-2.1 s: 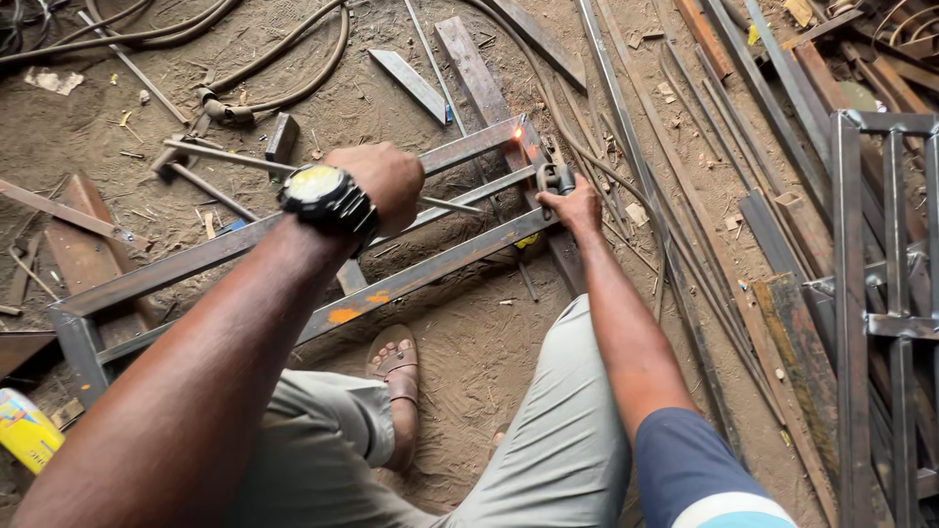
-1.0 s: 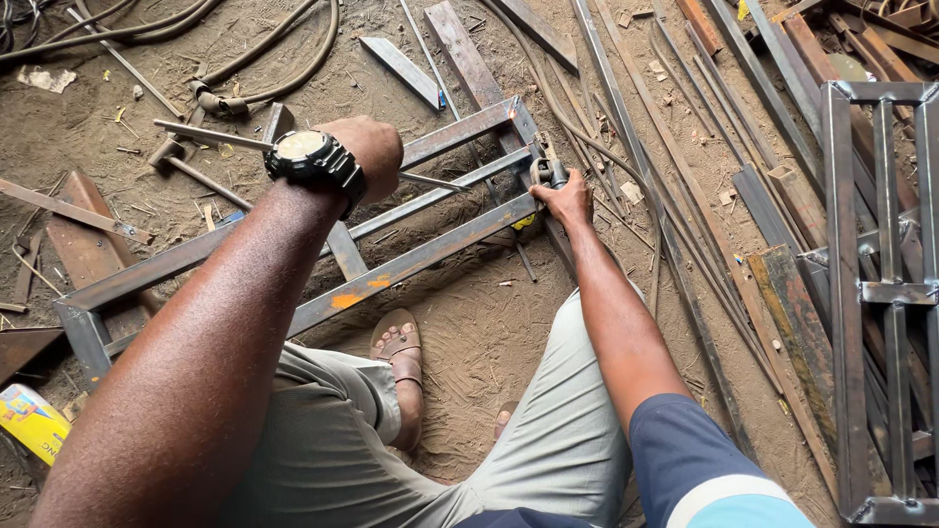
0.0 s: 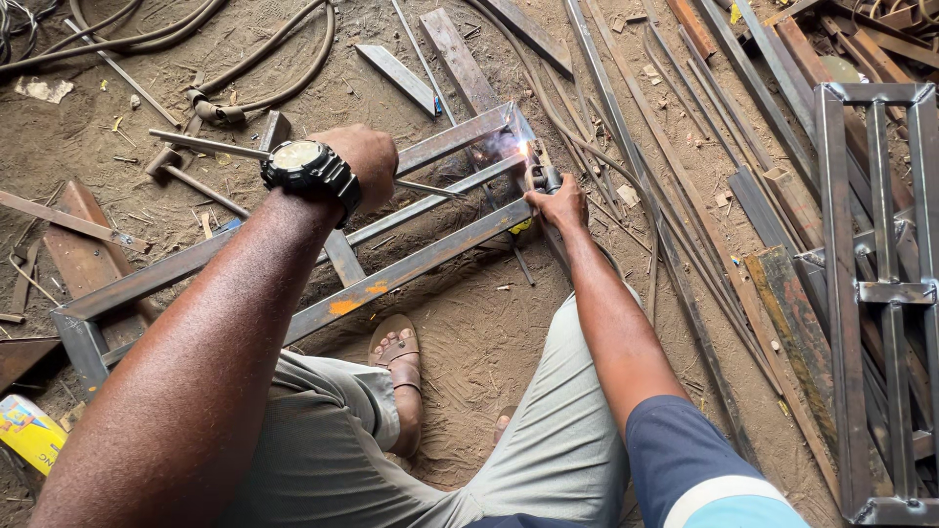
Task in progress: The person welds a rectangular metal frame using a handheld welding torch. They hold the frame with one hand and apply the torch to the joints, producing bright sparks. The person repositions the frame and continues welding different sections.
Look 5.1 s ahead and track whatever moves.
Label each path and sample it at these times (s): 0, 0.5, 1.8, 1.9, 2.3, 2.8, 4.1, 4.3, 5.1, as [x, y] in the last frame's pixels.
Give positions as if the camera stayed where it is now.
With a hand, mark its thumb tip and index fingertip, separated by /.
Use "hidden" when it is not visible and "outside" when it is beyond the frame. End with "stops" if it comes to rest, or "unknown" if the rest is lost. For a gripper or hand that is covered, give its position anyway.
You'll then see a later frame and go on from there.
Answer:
black welding electrode holder: [544, 175] [542, 143] [530, 100] [527, 97] [528, 90] [508, 48] [498, 39] [492, 32] [480, 18]
thin welding rod: [304, 163] [287, 107] [285, 47] [281, 42] [282, 29] outside outside outside outside
left hand: [369, 179]/[373, 181] [355, 128]/[358, 133] [348, 69]/[354, 76] [348, 61]/[349, 70] [346, 55]/[353, 63] outside outside outside outside
right hand: [517, 192]/[556, 169] [517, 149]/[547, 132] [501, 113]/[544, 97] [499, 112]/[543, 95] [500, 108]/[539, 95] [485, 62]/[520, 50] [477, 58]/[513, 46] [469, 53]/[509, 41] [454, 41]/[495, 29]

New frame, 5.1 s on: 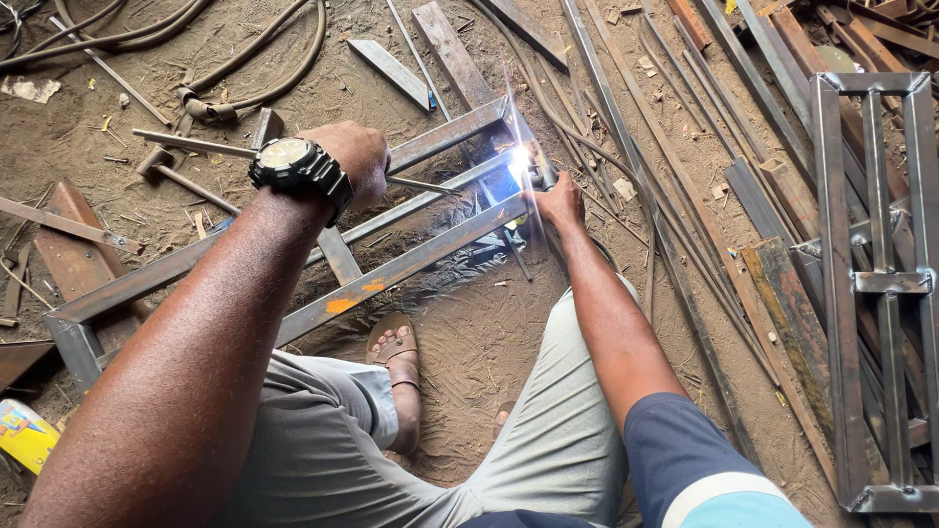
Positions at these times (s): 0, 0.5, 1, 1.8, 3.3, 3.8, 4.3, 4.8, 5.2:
black welding electrode holder: [541, 170] [558, 151] [626, 188] [605, 248] [639, 267] [689, 267] [711, 291] [739, 277] [639, 269]
thin welding rod: [296, 161] [297, 166] [335, 190] [387, 161] [471, 151] [437, 81] [493, 71] [317, 92] [330, 136]
thin welding rod: hidden hidden hidden [389, 168] [475, 164] [530, 115] [602, 125] [660, 165] [578, 189]
left hand: [362, 182]/[370, 180] [357, 181]/[359, 181] [398, 202]/[394, 204] [458, 160]/[452, 159] [512, 160]/[509, 148] [507, 108]/[465, 86] [540, 104]/[513, 65] [384, 92]/[373, 97] [371, 142]/[377, 154]
right hand: [516, 194]/[555, 176] [532, 163]/[567, 158] [602, 207]/[614, 190] [617, 291]/[635, 279] [627, 311]/[634, 275] [712, 289]/[679, 257] [717, 335]/[702, 274] [686, 321]/[738, 297] [611, 310]/[661, 274]

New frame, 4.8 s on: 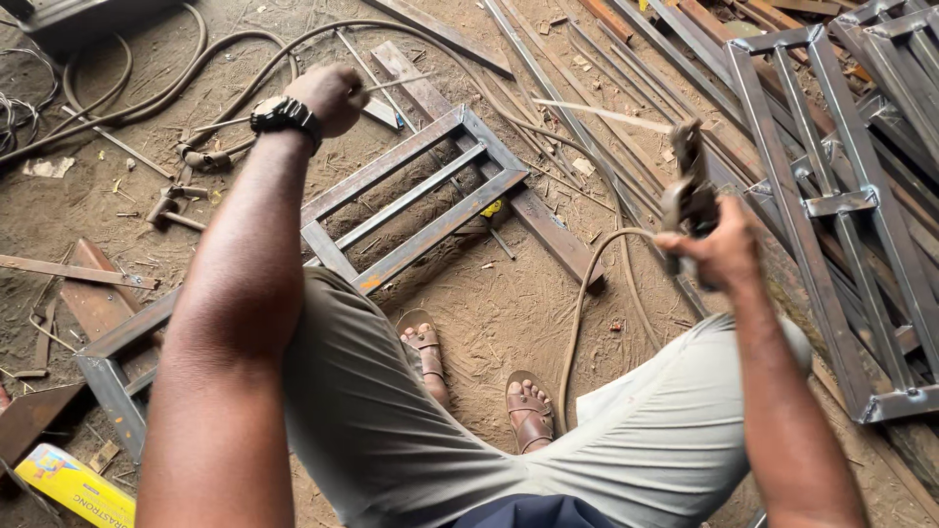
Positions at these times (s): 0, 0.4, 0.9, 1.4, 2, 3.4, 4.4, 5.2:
black welding electrode holder: [691, 191] [611, 210] [584, 211] [569, 215] [581, 211] [583, 210] stops
thin welding rod: [315, 103] [329, 142] [306, 151] [343, 168] [383, 186] [380, 178] stops
thin welding rod: [605, 114] [545, 153] [525, 161] [517, 166] [528, 161] [522, 161] [530, 161] [525, 153]
left hand: [369, 93]/[361, 102] [364, 141]/[370, 152] [337, 149]/[345, 155] [349, 170]/[343, 178] [377, 172]/[376, 177] [356, 167]/[356, 166] [362, 164]/[363, 168] [362, 159]/[360, 162]
right hand: [657, 237]/[697, 211] [595, 250]/[631, 212] [567, 247]/[603, 206] [561, 254]/[591, 212] [569, 244]/[602, 223] [564, 245]/[605, 210] stops

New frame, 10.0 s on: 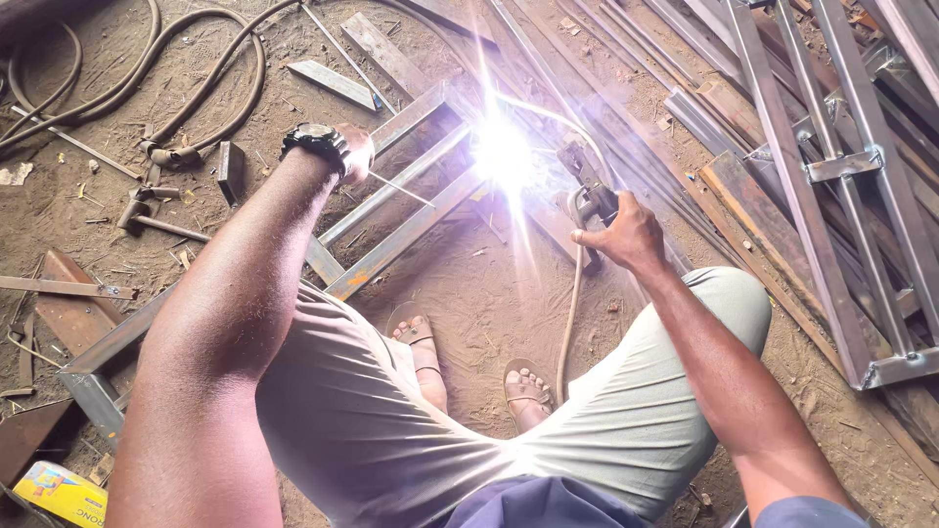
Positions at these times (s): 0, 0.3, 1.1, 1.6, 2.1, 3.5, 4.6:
thin welding rod: [541, 151] [535, 143] [533, 147] [532, 139] [531, 140] [533, 135] [534, 130]
left hand: [353, 164]/[354, 166] [351, 162]/[352, 160] [350, 161]/[354, 165] [342, 163]/[347, 161] [345, 156]/[348, 154] [346, 149]/[347, 150] [349, 145]/[349, 147]
right hand: [574, 236]/[616, 195] [574, 232]/[620, 190] [572, 234]/[617, 192] [567, 227]/[614, 189] [570, 227]/[616, 186] [567, 220]/[616, 181] [569, 215]/[617, 178]

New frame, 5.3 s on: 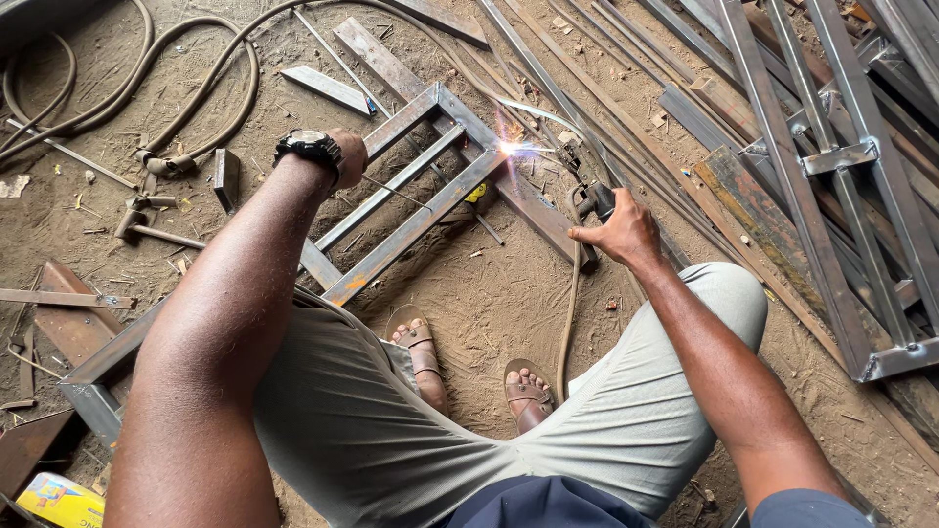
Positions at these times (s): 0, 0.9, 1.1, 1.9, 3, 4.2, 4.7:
black welding electrode holder: [591, 192] [590, 188] [589, 186] [588, 186] [590, 176] [572, 175] [568, 178]
thin welding rod: [536, 150] [532, 142] [531, 141] [534, 141] [539, 135] [518, 133] [517, 135]
left hand: [344, 168]/[347, 170] [345, 163]/[346, 166] [347, 159]/[348, 163] [342, 157]/[346, 161] [347, 152]/[349, 158] stops
right hand: [568, 231]/[616, 190] [567, 226]/[613, 186] [569, 223]/[617, 184] [567, 224]/[614, 183] [568, 214]/[616, 175] [551, 213]/[598, 168] [548, 215]/[594, 168]

